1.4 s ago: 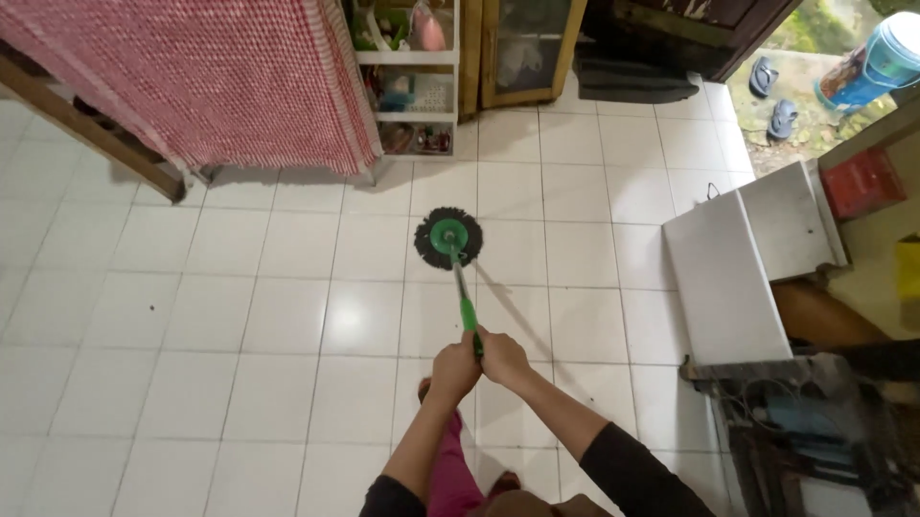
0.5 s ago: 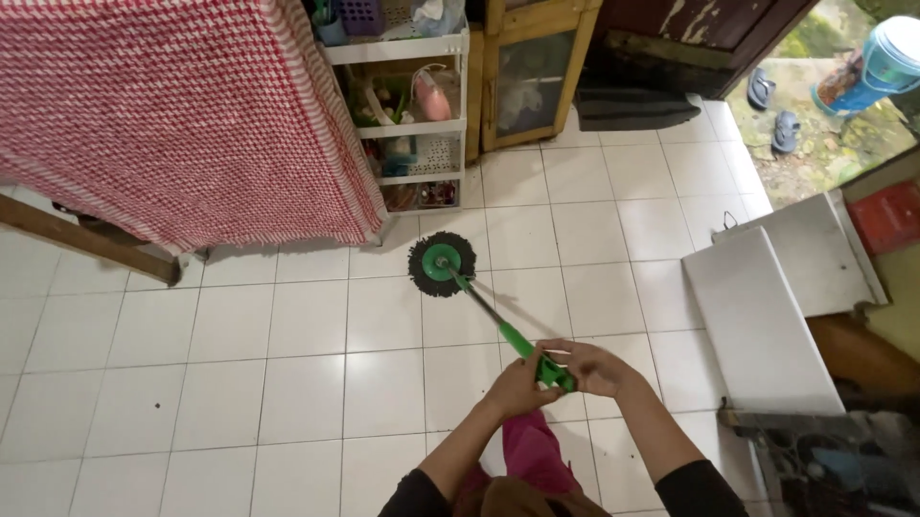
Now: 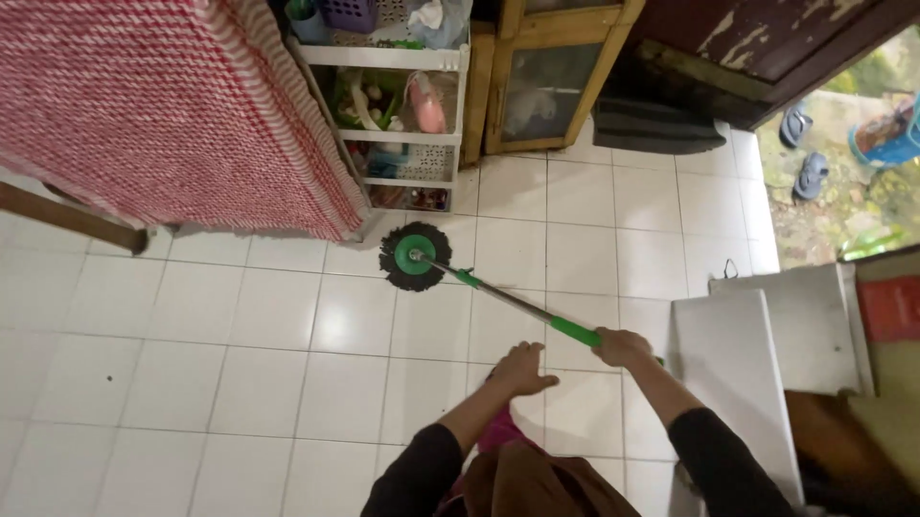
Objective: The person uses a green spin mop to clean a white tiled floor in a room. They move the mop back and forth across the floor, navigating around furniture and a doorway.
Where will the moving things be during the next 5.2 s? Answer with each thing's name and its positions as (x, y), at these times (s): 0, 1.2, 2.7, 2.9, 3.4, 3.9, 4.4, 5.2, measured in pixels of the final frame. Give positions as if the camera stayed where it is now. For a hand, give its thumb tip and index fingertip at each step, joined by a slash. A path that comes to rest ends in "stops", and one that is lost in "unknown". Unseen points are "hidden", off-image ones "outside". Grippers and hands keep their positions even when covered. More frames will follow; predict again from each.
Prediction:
green spin mop: (482, 286) (514, 236) (363, 265) (347, 268) (358, 302) (162, 262) (184, 417) (72, 309)
left hand: (559, 381)/(541, 349) (531, 284)/(524, 277) (474, 347)/(471, 340) (449, 361)/(435, 353) (470, 357)/(450, 327) (252, 389)/(249, 374) (276, 433)/(302, 436) (127, 410)/(148, 406)
right hand: (592, 352)/(593, 335) (631, 263)/(664, 273) (451, 305)/(439, 283) (437, 306)/(424, 289) (466, 358)/(463, 345) (232, 330)/(233, 303) (274, 506)/(278, 461) (69, 389)/(110, 416)

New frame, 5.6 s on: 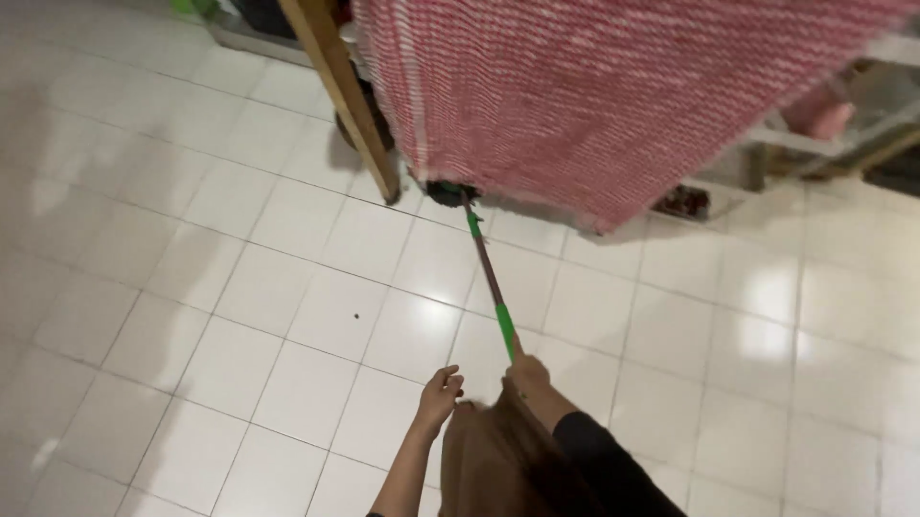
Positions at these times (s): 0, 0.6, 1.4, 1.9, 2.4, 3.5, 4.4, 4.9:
green spin mop: (479, 241) (575, 399) (624, 436) (593, 306) (649, 423) (576, 486) (642, 488) (682, 433)
left hand: (457, 377)/(459, 368) (556, 478)/(558, 466) (615, 504)/(609, 486) (535, 453)/(535, 440) (614, 493)/(610, 472) outside outside outside/(657, 511)
right hand: (514, 372)/(517, 327) outside outside (606, 414)/(611, 385) outside outside outside outside

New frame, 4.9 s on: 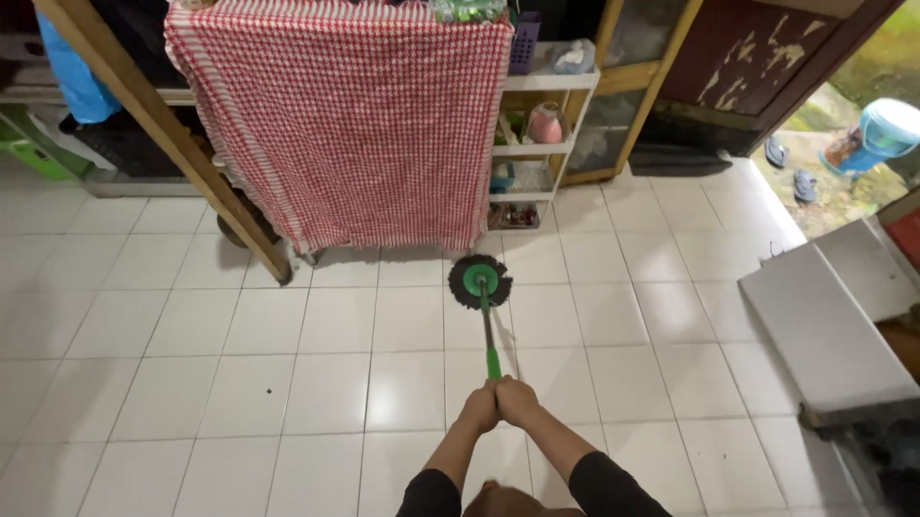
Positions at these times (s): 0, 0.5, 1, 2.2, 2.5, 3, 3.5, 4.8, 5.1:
green spin mop: (486, 314) (492, 439) (515, 376) (537, 477) (544, 420) (574, 470) (595, 313) (637, 263) (627, 218)
left hand: (500, 404)/(497, 384) outside (537, 464)/(530, 444) outside outside outside (614, 412)/(600, 391) (653, 368)/(643, 341) (638, 296)/(629, 276)
right hand: (500, 390)/(499, 394) outside (544, 461)/(542, 465) outside outside outside (614, 405)/(610, 392) (665, 330)/(657, 349) (647, 288)/(641, 278)

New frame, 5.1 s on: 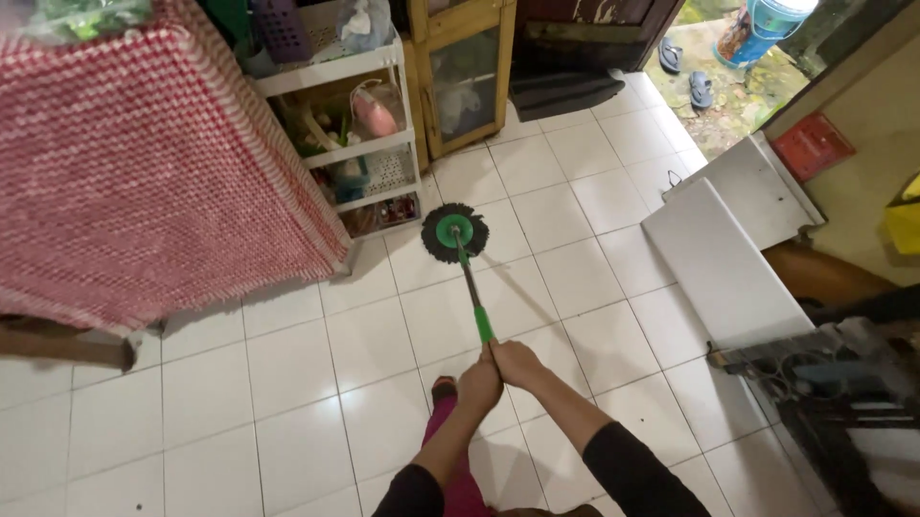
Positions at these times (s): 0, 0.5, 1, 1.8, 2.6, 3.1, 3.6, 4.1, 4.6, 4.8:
green spin mop: (467, 270) (455, 156) (473, 164) (551, 408) outside outside (572, 512) (589, 447) outside outside
left hand: (491, 378)/(482, 345) (457, 241)/(463, 220) (490, 265)/(498, 250) outside/(577, 504) outside outside outside outside outside outside
right hand: (499, 367)/(495, 347) (461, 227)/(463, 225) (495, 260)/(498, 253) outside outside outside outside outside outside outside

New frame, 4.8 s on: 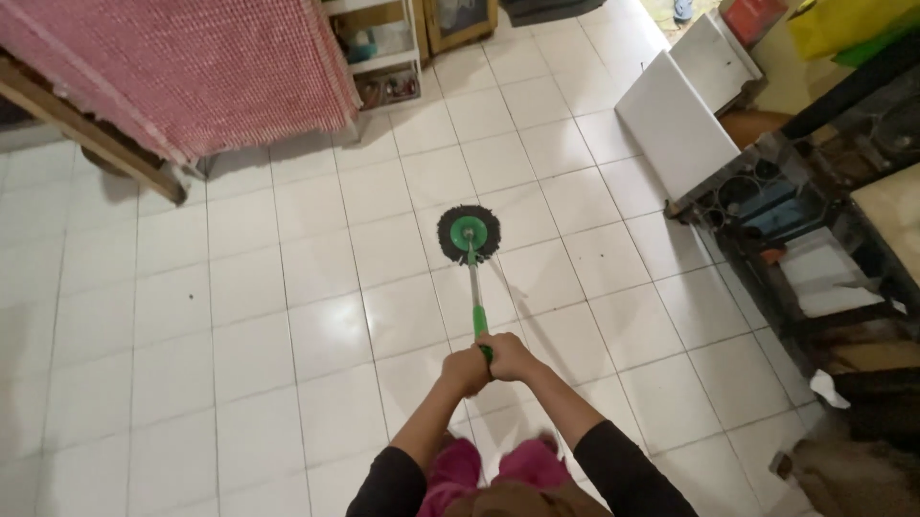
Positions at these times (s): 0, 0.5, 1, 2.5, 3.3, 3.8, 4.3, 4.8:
green spin mop: (473, 270) (536, 384) (530, 344) (418, 83) (412, 213) (433, 339) (424, 364) (361, 248)
left hand: (485, 373)/(479, 368) (615, 501)/(599, 495) (601, 442)/(588, 435) (452, 156)/(444, 150) (448, 313)/(442, 303) (493, 459)/(478, 429) (490, 485)/(488, 470) (397, 343)/(394, 342)
right hand: (497, 366)/(471, 349) outside/(598, 498) (610, 454)/(586, 439) (458, 138)/(445, 134) (454, 306)/(441, 294) (495, 460)/(477, 431) (488, 493)/(473, 466) (392, 346)/(387, 326)

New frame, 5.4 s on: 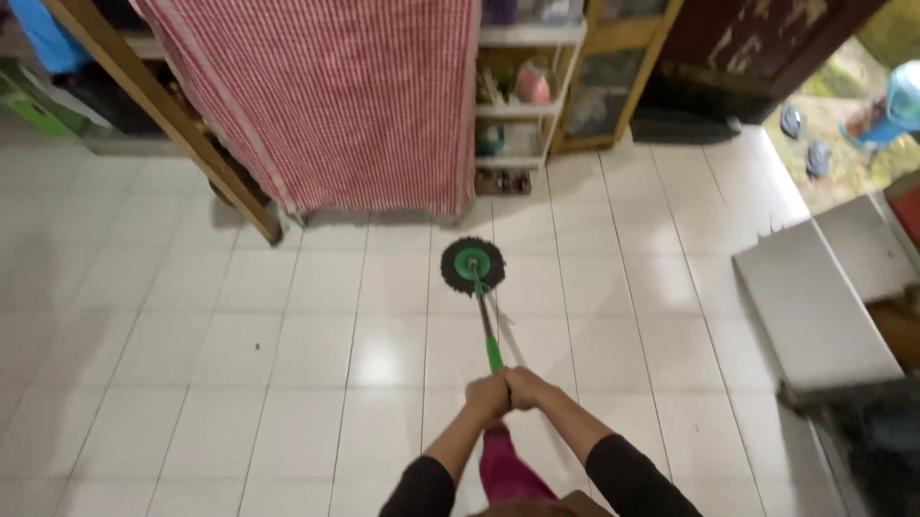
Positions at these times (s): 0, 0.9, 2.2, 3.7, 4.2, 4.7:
green spin mop: (480, 300) (462, 365) outside (412, 253) (405, 217) (344, 292)
left hand: (509, 401)/(499, 390) (486, 487)/(473, 466) outside (436, 341)/(432, 327) (421, 294)/(417, 283) (344, 380)/(348, 378)
right hand: (512, 401)/(499, 382) (491, 483)/(469, 459) outside (445, 334)/(430, 322) (429, 289)/(415, 276) (358, 371)/(342, 360)

